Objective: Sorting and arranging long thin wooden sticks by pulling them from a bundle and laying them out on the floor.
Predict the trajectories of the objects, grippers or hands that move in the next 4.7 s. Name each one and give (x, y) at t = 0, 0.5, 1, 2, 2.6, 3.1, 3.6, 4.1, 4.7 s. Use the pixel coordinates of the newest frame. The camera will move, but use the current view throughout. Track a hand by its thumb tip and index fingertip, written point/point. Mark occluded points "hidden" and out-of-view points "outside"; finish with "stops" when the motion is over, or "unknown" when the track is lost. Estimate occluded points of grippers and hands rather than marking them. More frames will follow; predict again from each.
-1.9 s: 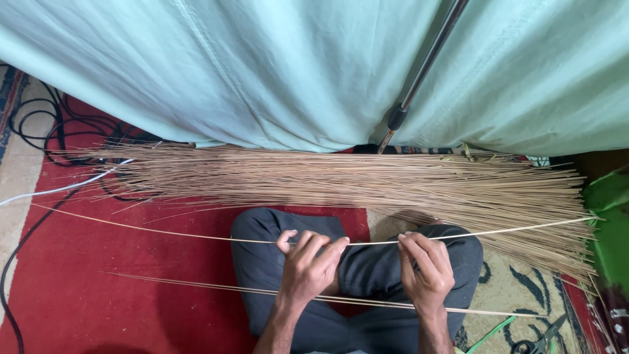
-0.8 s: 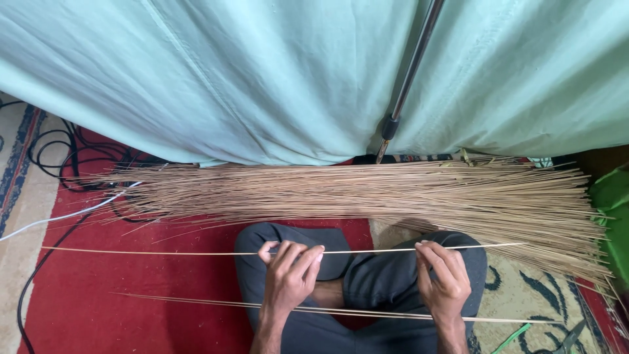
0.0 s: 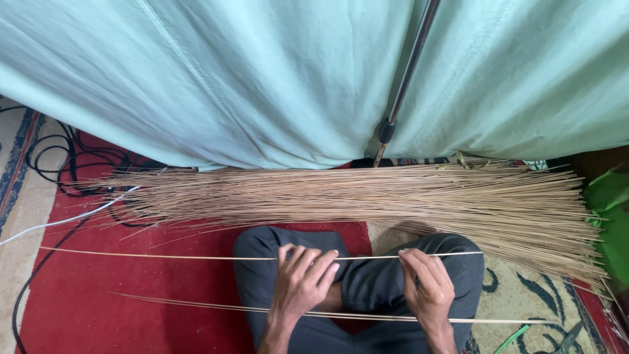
long thin wooden stick: (261, 259) (245, 262) (231, 272) (220, 263) (218, 269) (233, 268) (247, 268) (250, 269) (261, 266)
left hand: (336, 262)/(336, 252) (326, 258)/(334, 253) (332, 262)/(335, 257) (345, 267)/(348, 260) (335, 264)/(341, 260) (331, 263)/(335, 257) (345, 267)/(349, 259) (338, 262)/(339, 258) (332, 260)/(333, 257)
right hand: (402, 261)/(402, 252) (405, 260)/(406, 251) (394, 267)/(393, 257) (375, 275)/(375, 265) (387, 269)/(387, 258) (404, 268)/(397, 258) (381, 274)/(374, 264) (379, 271)/(376, 258) (392, 264)/(386, 255)

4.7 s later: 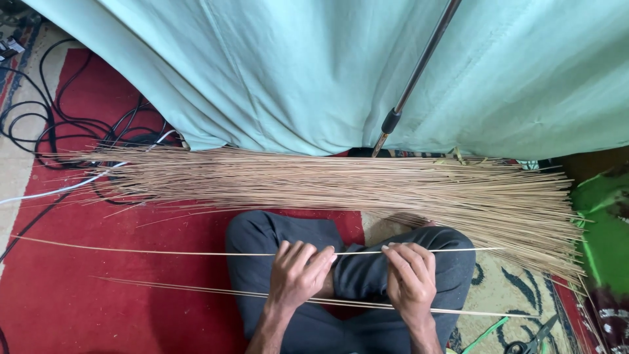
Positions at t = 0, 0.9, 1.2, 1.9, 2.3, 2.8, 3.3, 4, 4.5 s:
long thin wooden stick: (258, 254) (274, 253) (291, 249) (304, 248) (314, 253) (329, 251) (329, 242) stops
left hand: (329, 251)/(330, 248) (336, 252)/(335, 247) (320, 247)/(320, 243) (321, 246)/(321, 240) (336, 252)/(334, 247) (330, 250)/(329, 246) (301, 241)/(299, 236) (323, 245)/(322, 241) (313, 242)/(310, 239)
right hand: (389, 258)/(384, 248) (383, 261)/(376, 249) (402, 254)/(397, 245) (400, 253)/(396, 245) (383, 262)/(377, 250) (380, 258)/(377, 248) (409, 255)/(404, 244) (386, 254)/(385, 248) (389, 254)/(389, 245)

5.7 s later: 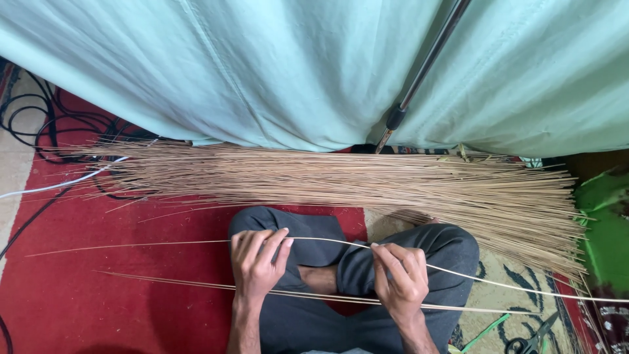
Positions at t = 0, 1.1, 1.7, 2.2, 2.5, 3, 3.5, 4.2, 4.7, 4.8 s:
long thin wooden stick: (339, 241) (334, 240) (334, 242) (338, 249) (333, 243) (332, 244) (326, 249) (303, 248) (286, 248) (280, 247)
left hand: (289, 237)/(286, 230) (290, 240)/(290, 235) (302, 241)/(302, 237) (325, 245)/(326, 243) (314, 242)/(313, 238) (318, 243)/(319, 240) (334, 246)/(335, 243) (327, 249)/(329, 244) (335, 251)/(337, 246) (329, 249)/(331, 245)
right hand: (376, 255)/(373, 246) (385, 250)/(382, 242) (391, 247)/(392, 239) (373, 252)/(373, 245) (385, 248)/(385, 242) (386, 248)/(385, 240) (369, 254)/(369, 246) stops

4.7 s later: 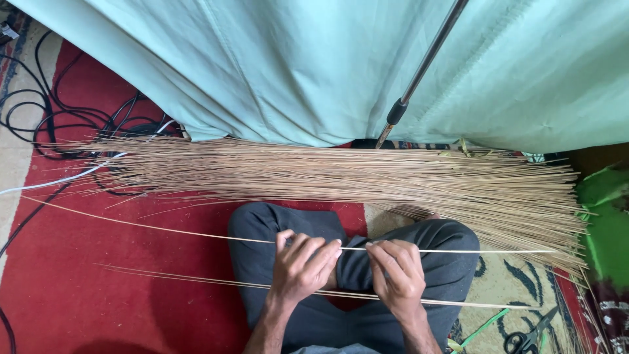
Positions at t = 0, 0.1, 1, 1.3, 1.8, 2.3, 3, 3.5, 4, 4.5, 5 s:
long thin wooden stick: (287, 244) (282, 243) (278, 239) (263, 243) (250, 240) (241, 238) (225, 242) (225, 243) (240, 241) (255, 243) (266, 238)
left hand: (336, 247)/(338, 242) (330, 244)/(332, 241) (336, 246)/(336, 238) (324, 243)/(326, 240) (320, 242)/(323, 239) (323, 241)/(324, 236) (338, 244)/(336, 238) (335, 244)/(334, 239) (336, 244)/(337, 240) (339, 245)/(340, 242) (327, 242)/(328, 238)
right hand: (369, 254)/(368, 245) (373, 253)/(372, 244) (370, 254)/(366, 244) (376, 251)/(374, 241) (383, 249)/(380, 239) (381, 249)/(377, 241) (379, 249)/(376, 242) (379, 252)/(374, 243) (374, 253)/(371, 244) (373, 254)/(370, 245) (385, 250)/(382, 241)

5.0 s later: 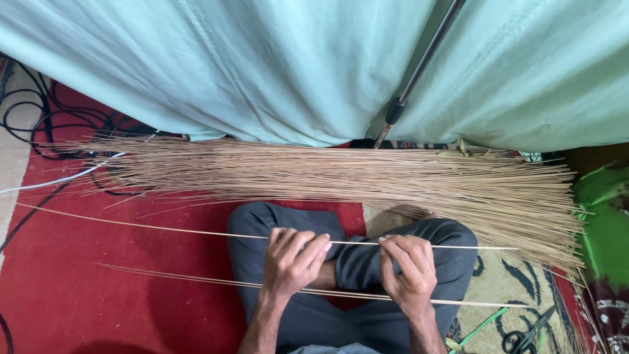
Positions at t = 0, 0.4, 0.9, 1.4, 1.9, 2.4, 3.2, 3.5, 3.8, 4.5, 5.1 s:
long thin wooden stick: (265, 237) (280, 237) (292, 240) (307, 238) (322, 237) (328, 236) (332, 236) (330, 239) stops
left hand: (326, 241)/(327, 237) (336, 245)/(333, 234) (338, 241)/(340, 237) (326, 240)/(329, 236) (315, 237)/(317, 231) (315, 236)/(316, 229) (306, 235)/(307, 228) (313, 238)/(312, 233) (310, 234)/(309, 229) (313, 234)/(314, 228) (289, 236)/(290, 231)
right hand: (384, 249)/(381, 240) (382, 253)/(377, 244) (376, 253)/(371, 243) (378, 248)/(376, 239) (385, 248)/(383, 239) (389, 246)/(385, 237) (400, 247)/(397, 238) (392, 246)/(390, 239) (391, 244)/(390, 238) (386, 243)/(383, 235) (396, 245)/(395, 235)

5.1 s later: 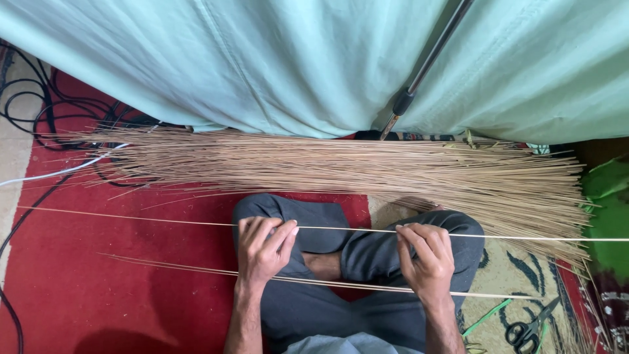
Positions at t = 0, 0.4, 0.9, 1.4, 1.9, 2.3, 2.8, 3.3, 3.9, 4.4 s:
long thin wooden stick: (330, 228) (337, 250) (353, 273) (346, 274) (316, 258) (291, 254) (270, 252) (263, 249) (222, 262) (215, 262)
pair of thin wooden sticks: (322, 283) (322, 283) (322, 283) (324, 270) (279, 260) (255, 257) (238, 256) (231, 253) (228, 257) (218, 261)
left hand: (293, 227)/(295, 222) (276, 241)/(276, 238) (329, 300)/(335, 262) (339, 278)/(334, 271) (326, 259)/(323, 255) (316, 255)/(315, 254) (323, 250)/(321, 251) (313, 243)/(317, 240) (332, 242)/(336, 239) (351, 257)/(353, 252)
right hand: (400, 237)/(400, 227) (416, 268)/(414, 258) (382, 284)/(383, 273) (376, 284)/(377, 277) (383, 264)/(390, 258) (399, 258)/(400, 248) (391, 252)/(394, 242) (427, 232)/(434, 219) (419, 235)/(417, 214) (396, 261)/(394, 250)

